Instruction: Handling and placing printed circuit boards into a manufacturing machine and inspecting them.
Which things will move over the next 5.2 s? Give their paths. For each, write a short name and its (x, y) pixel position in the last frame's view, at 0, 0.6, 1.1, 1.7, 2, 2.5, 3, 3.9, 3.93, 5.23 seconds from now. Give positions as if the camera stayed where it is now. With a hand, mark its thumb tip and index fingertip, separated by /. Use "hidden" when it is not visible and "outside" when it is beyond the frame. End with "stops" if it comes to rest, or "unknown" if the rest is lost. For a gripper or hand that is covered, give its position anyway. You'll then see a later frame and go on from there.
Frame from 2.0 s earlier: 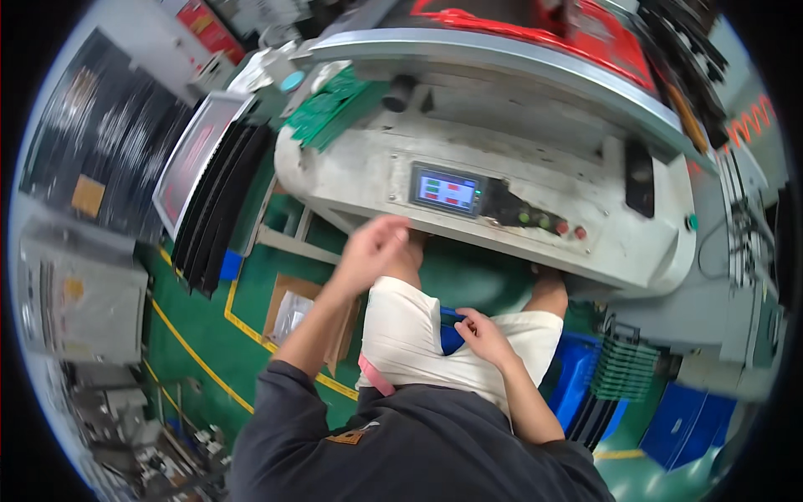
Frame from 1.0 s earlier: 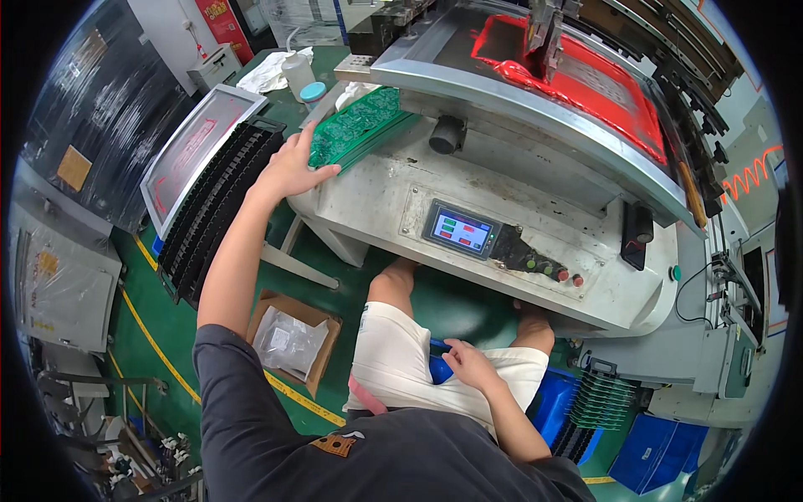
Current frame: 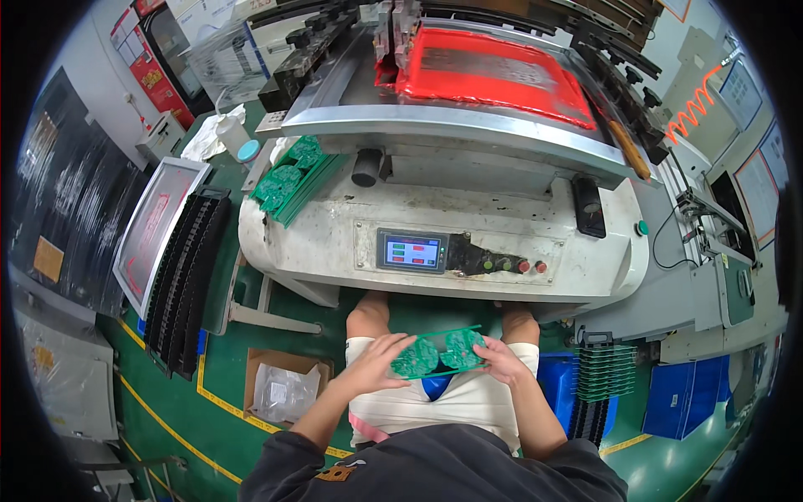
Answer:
green circuit board panel: (439, 353) (458, 350) (457, 349) (456, 349) (458, 351) (460, 356) (461, 360) (455, 353) (457, 350) (484, 60)
green circuit board panel: hidden hidden hidden hidden (480, 71) (480, 71) (476, 67) (488, 122) stops
left hand: (409, 378)/(409, 335) (420, 359)/(420, 359) (420, 356)/(418, 356) (419, 356)/(419, 356) (420, 357)/(418, 357) (420, 358)/(420, 359) (421, 361)/(425, 362) (404, 357)/(412, 353) (404, 354)/(413, 350) (429, 60)/(409, 68)
right hand: (476, 345)/(467, 344) (495, 352)/(491, 347) (492, 351)/(487, 345) (491, 350)/(488, 346) (504, 345)/(500, 342) (541, 145)/(539, 123) (523, 89)/(512, 45) (539, 158)/(526, 97) (538, 159)/(526, 98) (525, 71)/(542, 67)

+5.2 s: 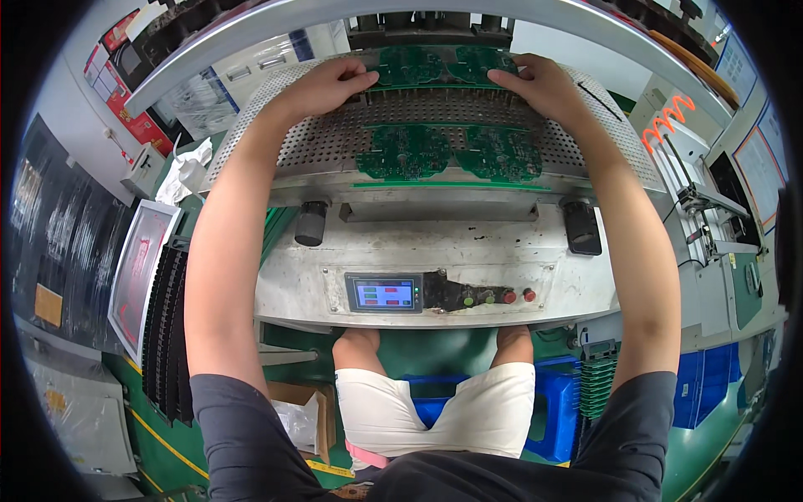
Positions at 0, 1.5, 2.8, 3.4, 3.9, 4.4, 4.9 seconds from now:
green circuit board panel: (452, 153) (452, 153) (452, 153) (452, 153) (454, 256) (483, 344) (496, 347)
left hand: (377, 78)/(357, 89) (378, 83)/(352, 92) (301, 148)/(307, 132) (345, 172)/(369, 174) (344, 306)/(363, 296) (366, 422)/(386, 409) (366, 442)/(384, 431)
right hand: (495, 74)/(516, 65) (503, 81)/(505, 66) (646, 139)/(636, 118) (632, 245)/(643, 229) (639, 259)/(649, 248) (555, 385)/(543, 360) (583, 393)/(574, 345)

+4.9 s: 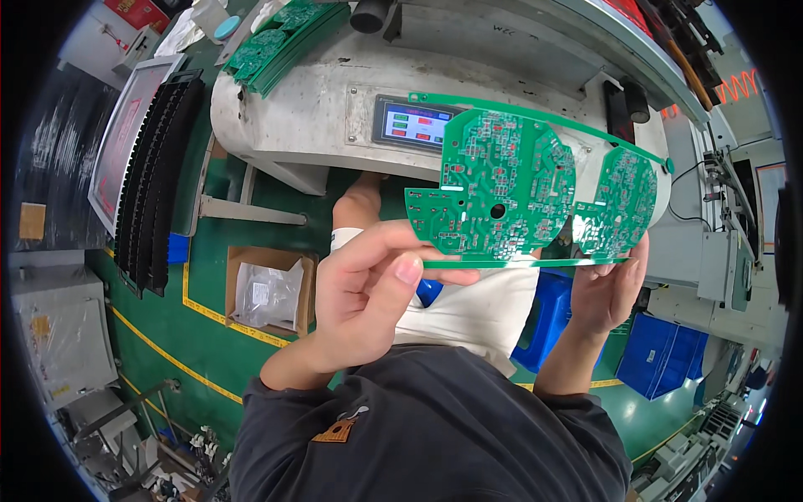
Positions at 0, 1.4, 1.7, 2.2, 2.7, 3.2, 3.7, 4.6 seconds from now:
green circuit board panel: (552, 188) (537, 199) (546, 198) (555, 203) (549, 199) (565, 209) (550, 226) (591, 345)
left hand: (412, 261)/(437, 247) (355, 215)/(387, 203) (351, 216)/(387, 203) (353, 218)/(386, 204) (355, 218)/(386, 204) (435, 247)/(458, 235) (457, 255)/(473, 250) (424, 248)/(428, 247)
right hand: (638, 261)/(628, 211) (598, 288)/(597, 227) (594, 288)/(597, 228) (605, 289)/(592, 233) (587, 289)/(592, 230) (546, 276)/(534, 223) (536, 260)/(542, 235) (593, 353)/(586, 354)

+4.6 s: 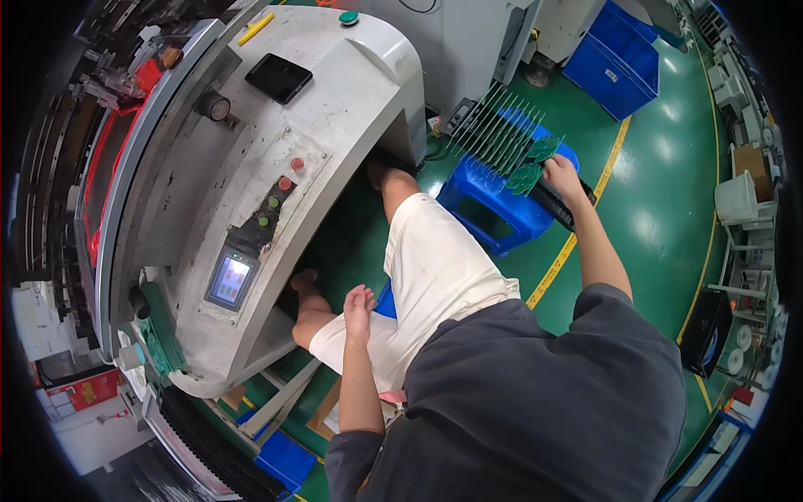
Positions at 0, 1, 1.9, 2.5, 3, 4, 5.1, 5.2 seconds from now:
green circuit board panel: (532, 166) (526, 149) (505, 161) stops
green circuit board panel: (156, 334) (156, 334) (156, 334) (155, 340) (228, 371) (365, 269) (361, 289) (361, 294)
left hand: (360, 292)/(363, 286) (361, 290)/(364, 285) (214, 396)/(203, 392) (173, 366)/(153, 369) (261, 418)/(220, 412) (355, 314)/(361, 312) (350, 324)/(352, 315) (349, 325)/(351, 316)
right hand: (549, 161)/(547, 170) (543, 138)/(545, 140) (374, 298)/(368, 293) (392, 290)/(385, 283) (339, 304)/(335, 303) (375, 228)/(368, 225) (123, 135)/(111, 127) (117, 132)/(98, 124)

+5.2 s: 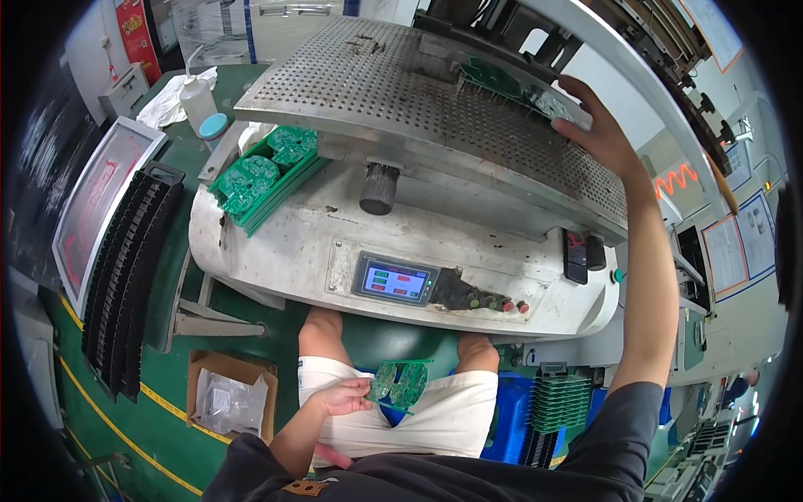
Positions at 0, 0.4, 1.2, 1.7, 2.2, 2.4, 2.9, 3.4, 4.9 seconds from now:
green circuit board panel: (514, 90) (513, 88) (517, 154) (522, 160) stops
green circuit board panel: (398, 383) (390, 381) (393, 375) (424, 312) (549, 75) (523, 80) (517, 83) (519, 89) (518, 92)
left hand: (365, 387)/(374, 384) (365, 386)/(373, 384) (363, 386)/(370, 383) (331, 331)/(334, 321) (478, 50)/(451, 56) (461, 61)/(436, 67) (462, 70)/(432, 73) (465, 75)/(435, 75) (464, 75)/(426, 69)
right hand: (563, 118)/(566, 83) (546, 122)/(539, 70) (554, 203)/(556, 136) (583, 349)/(573, 279) (597, 118)/(595, 110) (564, 112)/(567, 105) (556, 112)/(568, 105) (558, 113)/(566, 107) (563, 116)/(561, 103)

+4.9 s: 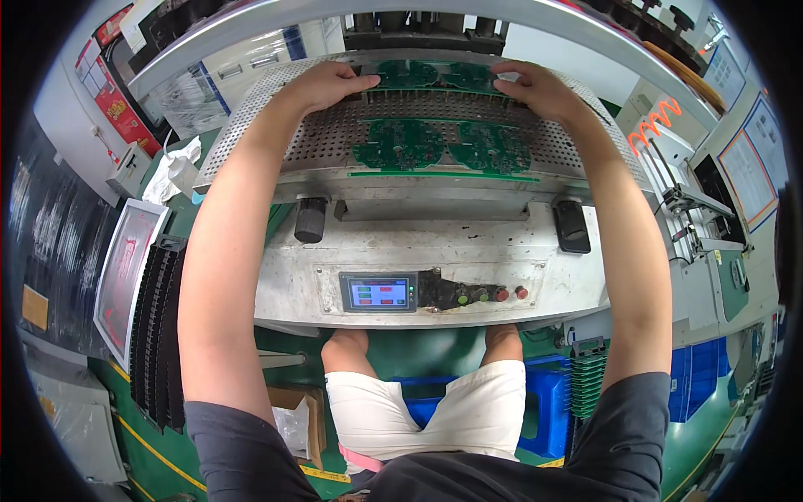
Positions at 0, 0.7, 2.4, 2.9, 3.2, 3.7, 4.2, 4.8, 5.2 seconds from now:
green circuit board panel: (444, 147) (444, 147) (474, 386) (476, 378) (475, 378) (474, 377) (461, 369) (444, 365) (444, 365)
left hand: (378, 83)/(352, 88) (357, 197)/(377, 186) (376, 432)/(391, 426) (378, 423)/(391, 416) (376, 424)/(389, 418) (376, 421)/(388, 417) (357, 412)/(370, 410) (344, 409)/(358, 406) (343, 409)/(358, 408)
right hand: (498, 81)/(497, 68) (622, 239)/(631, 227) (522, 413)/(518, 371) (525, 405)/(527, 359) (524, 408)/(525, 361) (521, 407)/(522, 360) (505, 415)/(510, 368) (489, 424)/(496, 379) (489, 423)/(496, 378)

